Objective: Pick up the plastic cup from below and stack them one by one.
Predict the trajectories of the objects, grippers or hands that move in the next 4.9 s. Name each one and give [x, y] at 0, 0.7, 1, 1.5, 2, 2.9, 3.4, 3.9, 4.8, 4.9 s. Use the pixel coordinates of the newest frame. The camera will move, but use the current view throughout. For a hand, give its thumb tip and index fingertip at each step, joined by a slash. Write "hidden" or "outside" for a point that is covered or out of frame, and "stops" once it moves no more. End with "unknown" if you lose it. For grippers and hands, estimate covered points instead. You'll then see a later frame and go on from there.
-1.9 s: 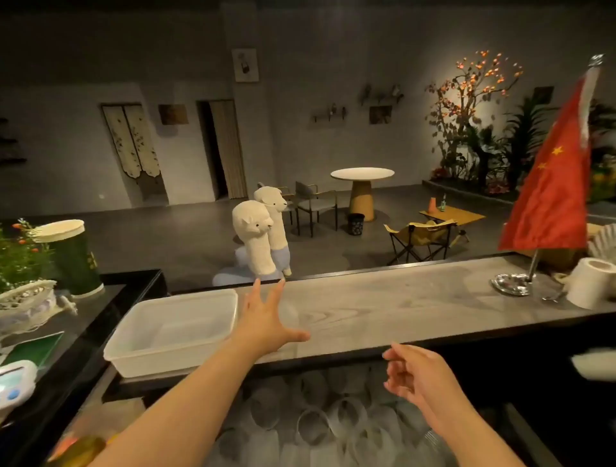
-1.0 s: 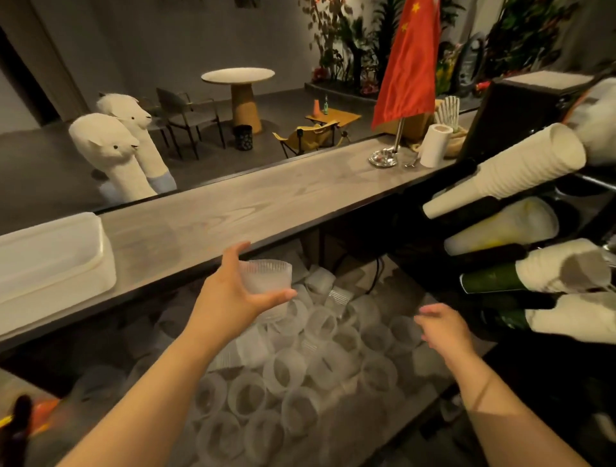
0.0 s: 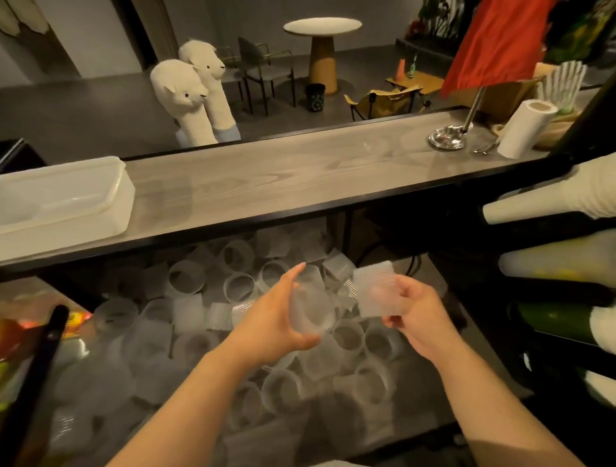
stack of translucent ribbed plastic cups: [311, 309] [309, 321] [305, 329] [325, 335] [330, 332] [316, 323] [316, 319] [313, 332] [314, 339] [292, 328]
translucent plastic cup: [382, 342] [382, 342] [382, 343] [373, 319] hidden hidden hidden hidden hidden hidden
translucent plastic cup: [381, 310] [381, 310] [381, 310] [381, 310] [381, 310] [331, 300] hidden hidden hidden hidden
left hand: [326, 340]/[305, 259] [322, 348]/[312, 280] [320, 356]/[304, 287] [337, 369]/[320, 280] [342, 363]/[338, 284] [330, 357]/[313, 276] [336, 360]/[314, 276] [325, 366]/[314, 296] [318, 375]/[319, 299] [301, 363]/[294, 294]
right hand: [380, 293]/[372, 281] [372, 287]/[369, 297] [389, 350]/[400, 353] [379, 320]/[371, 308] [335, 305]/[330, 308] [351, 302]/[345, 277] [345, 301]/[337, 281] [390, 337]/[394, 328] [328, 315]/[322, 314] [337, 323]/[340, 321]

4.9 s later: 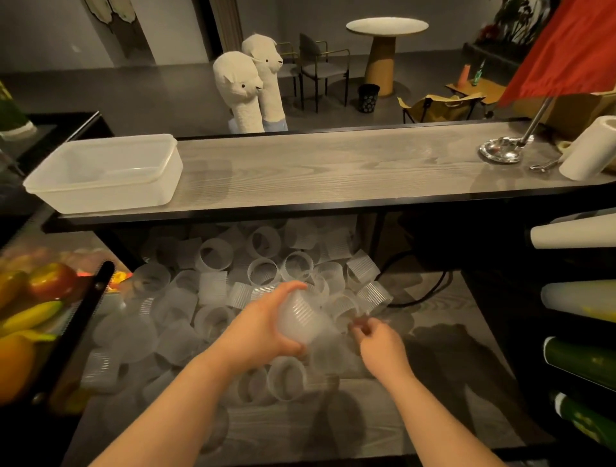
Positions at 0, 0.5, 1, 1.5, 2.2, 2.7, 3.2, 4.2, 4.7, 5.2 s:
stack of translucent ribbed plastic cups: [301, 317] [266, 331] [255, 332] [233, 319] [279, 319] [263, 325] [237, 321] [208, 323] [222, 314] [219, 324]
translucent plastic cup: [342, 310] [342, 310] [339, 312] [336, 315] [302, 298] hidden hidden hidden hidden hidden
translucent plastic cup: hidden [304, 290] [304, 290] [304, 290] [304, 290] [304, 290] [304, 290] [257, 299] hidden hidden
left hand: [305, 352]/[309, 285] [274, 366]/[275, 293] [260, 366]/[264, 286] [247, 353]/[239, 288] [278, 353]/[284, 267] [265, 359]/[269, 275] [237, 359]/[241, 283] [212, 355]/[202, 273] [229, 352]/[218, 267] [223, 359]/[214, 277]
right hand: [349, 323]/[352, 322] [328, 344]/[344, 323] [279, 323]/[268, 292] [347, 320]/[341, 298] [301, 303]/[292, 294] [281, 315]/[271, 302] [326, 276]/[323, 271] [265, 293]/[260, 281] [259, 304]/[238, 288] [301, 302]/[296, 296]

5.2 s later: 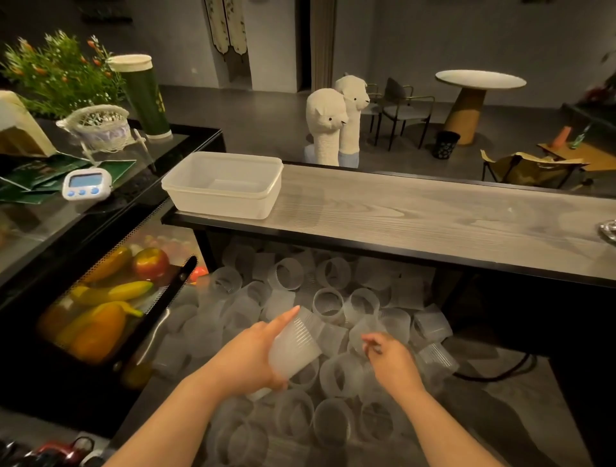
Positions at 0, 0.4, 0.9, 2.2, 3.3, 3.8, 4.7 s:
stack of translucent ribbed plastic cups: [294, 348] [318, 342] [304, 333] [300, 328] [274, 311] [282, 318] [271, 311]
left hand: [290, 384]/[299, 299] [314, 383]/[322, 295] [297, 372]/[304, 287] [288, 366]/[302, 285] [258, 348]/[279, 270] [261, 356]/[292, 277] [252, 345]/[277, 270]
right hand: [368, 345]/[363, 337] [345, 335]/[337, 312] [349, 326]/[348, 311] [310, 323]/[303, 330] [327, 287]/[312, 286] [322, 315]/[306, 310] [339, 377]/[344, 367]

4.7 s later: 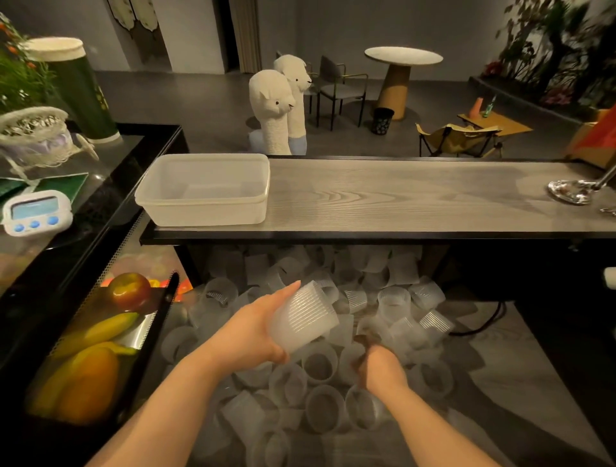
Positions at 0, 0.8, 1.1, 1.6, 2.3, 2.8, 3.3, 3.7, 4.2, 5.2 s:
stack of translucent ribbed plastic cups: [302, 319] [311, 322] [326, 317] [344, 333] [394, 332] [388, 332] [395, 325] [382, 316] [384, 325] [361, 325]
translucent plastic cup: [354, 362] [336, 299] hidden hidden hidden hidden hidden hidden hidden hidden
translucent plastic cup: hidden hidden hidden hidden [452, 382] [444, 359] [423, 306] hidden hidden hidden
translucent plastic cup: [426, 295] [426, 295] [426, 295] [426, 295] [426, 295] [426, 295] [426, 295] [426, 295] [426, 295] [439, 289]
left hand: [289, 358]/[299, 276] [292, 365]/[308, 282] [309, 360]/[322, 277] [324, 372]/[340, 293] [373, 369]/[393, 293] [368, 365]/[387, 296] [375, 361]/[393, 289] [364, 350]/[375, 280] [365, 354]/[379, 288] [344, 363]/[351, 291]
right hand: [363, 364]/[363, 352] [351, 316]/[350, 286] [393, 307]/[386, 286] [420, 387]/[420, 370] [430, 324]/[419, 310] [463, 369]/[456, 361] [435, 319]/[426, 298] [455, 332]/[446, 322] [468, 315]/[469, 300] [450, 282]/[458, 270]

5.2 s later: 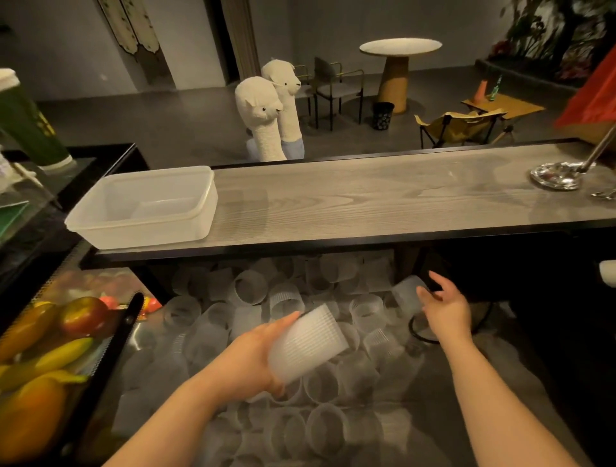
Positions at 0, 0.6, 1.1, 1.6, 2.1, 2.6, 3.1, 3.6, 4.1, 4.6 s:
stack of translucent ribbed plastic cups: [307, 344] [314, 340] [300, 348] [320, 350] [320, 348] [276, 360] [265, 352] [268, 352] [264, 350] [247, 363]
translucent plastic cup: hidden hidden [385, 346] [354, 321] hidden hidden hidden hidden hidden hidden
translucent plastic cup: hidden hidden hidden hidden hidden [363, 368] [305, 313] [313, 311] hidden hidden
left hand: [286, 389]/[298, 306] [296, 391]/[301, 304] [281, 400]/[283, 312] [296, 401]/[307, 311] [293, 400]/[308, 309] [249, 409]/[264, 320] [236, 414]/[246, 318] [239, 410]/[247, 319] [242, 408]/[242, 317] [227, 424]/[222, 334]
right hand: [420, 287]/[430, 274] [362, 328]/[344, 309] [399, 348]/[410, 337] [372, 329]/[360, 306] [358, 323]/[344, 305] [359, 379]/[369, 360] [313, 301]/[304, 290] [314, 299]/[309, 284] [310, 303]/[289, 300] [347, 367]/[344, 363]

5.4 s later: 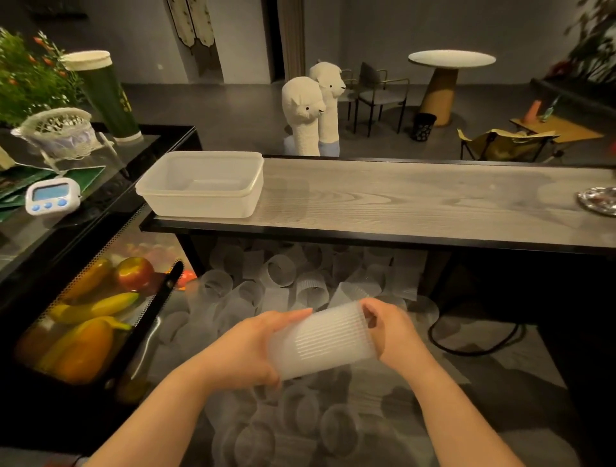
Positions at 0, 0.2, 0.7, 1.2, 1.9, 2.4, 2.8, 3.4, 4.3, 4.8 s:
stack of translucent ribbed plastic cups: [321, 341] [314, 333] [307, 318] [281, 324] [250, 324] [215, 332] [239, 343] [247, 327] [235, 330] [263, 333]
translucent plastic cup: [392, 298] [402, 282] hidden hidden hidden hidden hidden hidden hidden hidden
translucent plastic cup: [341, 429] [341, 429] [341, 429] [361, 386] hidden hidden hidden hidden hidden hidden
translucent plastic cup: hidden hidden hidden hidden hidden [316, 358] [319, 287] hidden hidden hidden
translucent plastic cup: hidden hidden hidden hidden hidden [226, 465] [226, 465] [226, 465] [310, 295] hidden
left hand: [278, 384]/[311, 306] [275, 384]/[302, 302] [281, 375]/[290, 291] [256, 380]/[264, 300] [219, 388]/[230, 302] [188, 401]/[192, 313] [206, 403]/[222, 318] [213, 392]/[224, 308] [202, 398]/[215, 315] [220, 392]/[243, 310]
right hand: [353, 330]/[349, 322] [407, 283]/[399, 285] [364, 300]/[349, 278] [371, 389]/[373, 378] [305, 294]/[296, 296] [314, 368]/[313, 369] [341, 285]/[332, 306] [310, 285]/[291, 275] [321, 290]/[339, 261] [278, 276]/[265, 269]

